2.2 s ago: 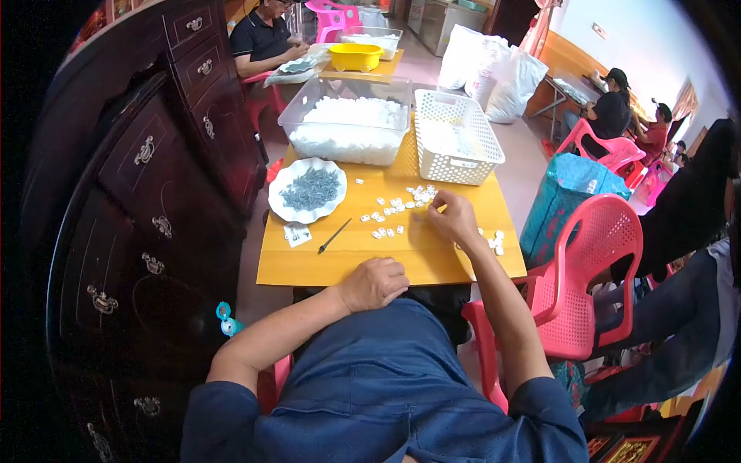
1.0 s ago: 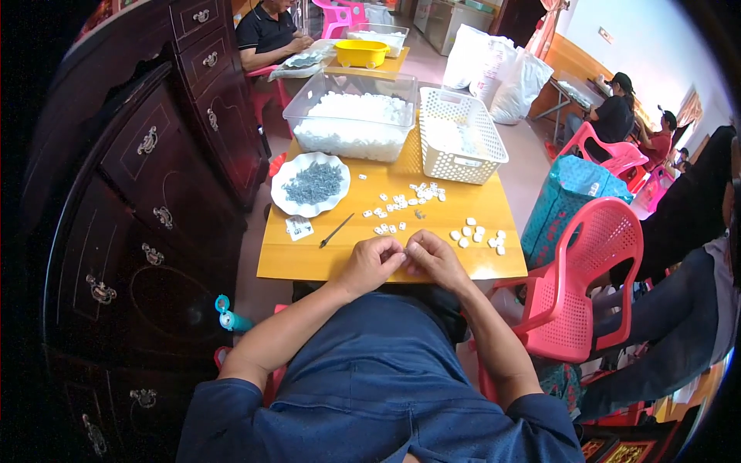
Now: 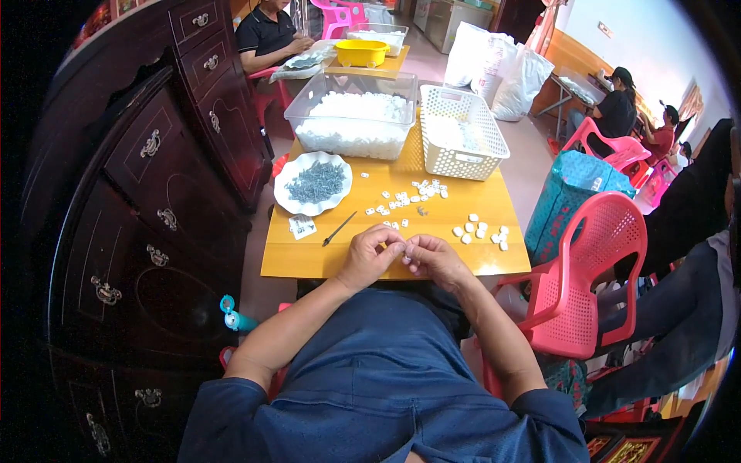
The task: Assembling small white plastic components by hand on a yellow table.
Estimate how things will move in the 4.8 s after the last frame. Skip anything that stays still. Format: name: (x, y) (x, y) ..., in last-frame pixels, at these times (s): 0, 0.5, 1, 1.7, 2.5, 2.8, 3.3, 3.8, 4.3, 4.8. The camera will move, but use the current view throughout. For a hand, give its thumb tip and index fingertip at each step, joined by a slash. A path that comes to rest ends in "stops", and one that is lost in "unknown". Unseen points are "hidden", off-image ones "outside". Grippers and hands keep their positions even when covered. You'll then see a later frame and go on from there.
small white plastic housing: (408, 249) (408, 247) (408, 247) (406, 248) (405, 247) (410, 239) (422, 232) (421, 230) (423, 231) (418, 238)
small white plastic cap with holes: hidden hidden hidden hidden hidden hidden hidden hidden (390, 212) (397, 231)
left hand: (401, 244)/(401, 244) (396, 242)/(398, 241) (398, 244)/(400, 244) (396, 244)/(398, 244) (396, 244)/(396, 245) (394, 233)/(396, 228) (406, 203)/(408, 196) (415, 198)/(414, 196) (391, 214)/(394, 208) (397, 236)/(402, 227)
right hand: (409, 246)/(406, 251) (414, 243)/(410, 240) (410, 246)/(408, 243) (409, 245)/(406, 245) (404, 246)/(404, 245) (413, 239)/(413, 237) (426, 231)/(425, 228) stops

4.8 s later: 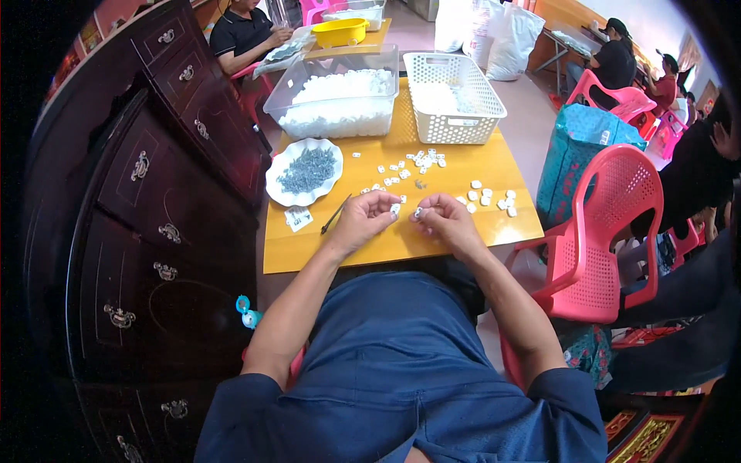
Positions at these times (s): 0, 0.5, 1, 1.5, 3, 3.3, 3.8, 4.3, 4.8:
small white plastic cap with holes: (395, 208) (401, 213) (403, 214) (403, 216) (407, 220) (406, 219) (407, 213) (406, 220) (405, 220)
left hand: (396, 214)/(400, 204) (400, 220)/(404, 206) (403, 222)/(406, 209) stops

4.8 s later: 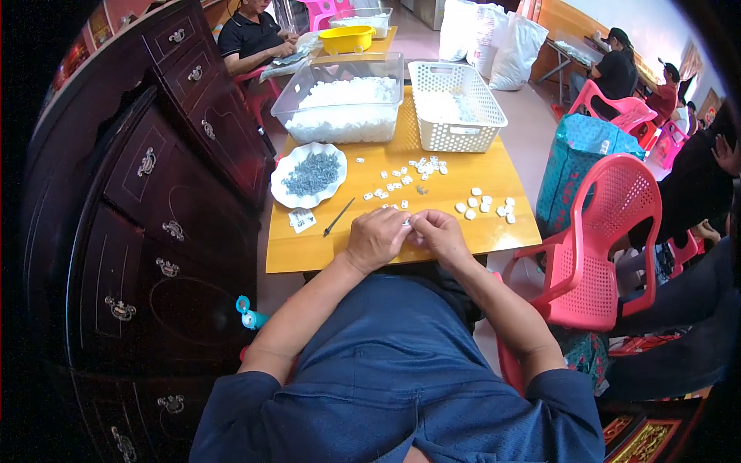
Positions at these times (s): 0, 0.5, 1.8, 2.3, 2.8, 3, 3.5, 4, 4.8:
small white plastic housing: (408, 225) (450, 211) (477, 223) stops
small white plastic cap with holes: (406, 225) (450, 211) (477, 223) stops
left hand: (407, 228)/(408, 215) (404, 238)/(403, 222) (391, 264)/(406, 240) (397, 263)/(404, 238) (383, 254)/(401, 229) (384, 246)/(398, 227) (385, 247)/(400, 226) (385, 253)/(400, 231) (384, 256)/(398, 235)
right hand: (413, 217)/(410, 225) (456, 207)/(458, 211) (486, 216)/(489, 215) (484, 212)/(489, 212) (483, 209)/(486, 209) (483, 211)/(487, 210) (482, 215)/(487, 213) (484, 222)/(488, 217) (488, 226)/(488, 224)

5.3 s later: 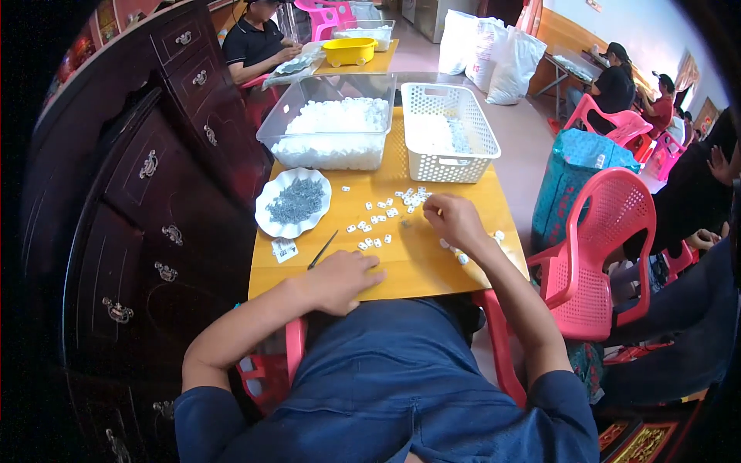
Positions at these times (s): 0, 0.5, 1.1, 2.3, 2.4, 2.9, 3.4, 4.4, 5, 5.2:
small white plastic housing: hidden hidden (435, 197) (416, 247) stops
left hand: (358, 293)/(381, 270) (395, 215)/(395, 215) (406, 213)/(403, 215) (412, 247)/(412, 243) stops
right hand: (431, 212)/(431, 210) (412, 209)/(411, 206) (438, 197)/(440, 198) (419, 246)/(418, 243) (419, 246)/(419, 242) (422, 246)/(419, 242) (420, 250)/(421, 244) stops

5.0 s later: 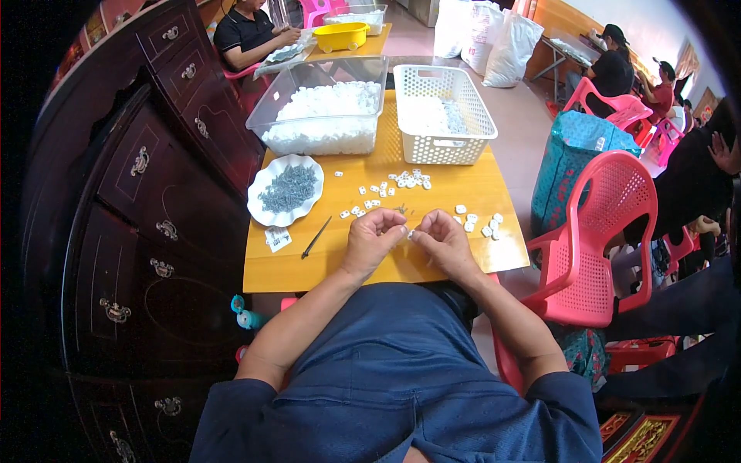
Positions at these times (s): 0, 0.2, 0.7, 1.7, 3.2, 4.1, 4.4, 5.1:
left hand: (404, 229)/(404, 224) (404, 230)/(405, 224) (405, 228)/(407, 222) (401, 182)/(399, 180) (394, 226)/(402, 214) (399, 233)/(408, 222) stops

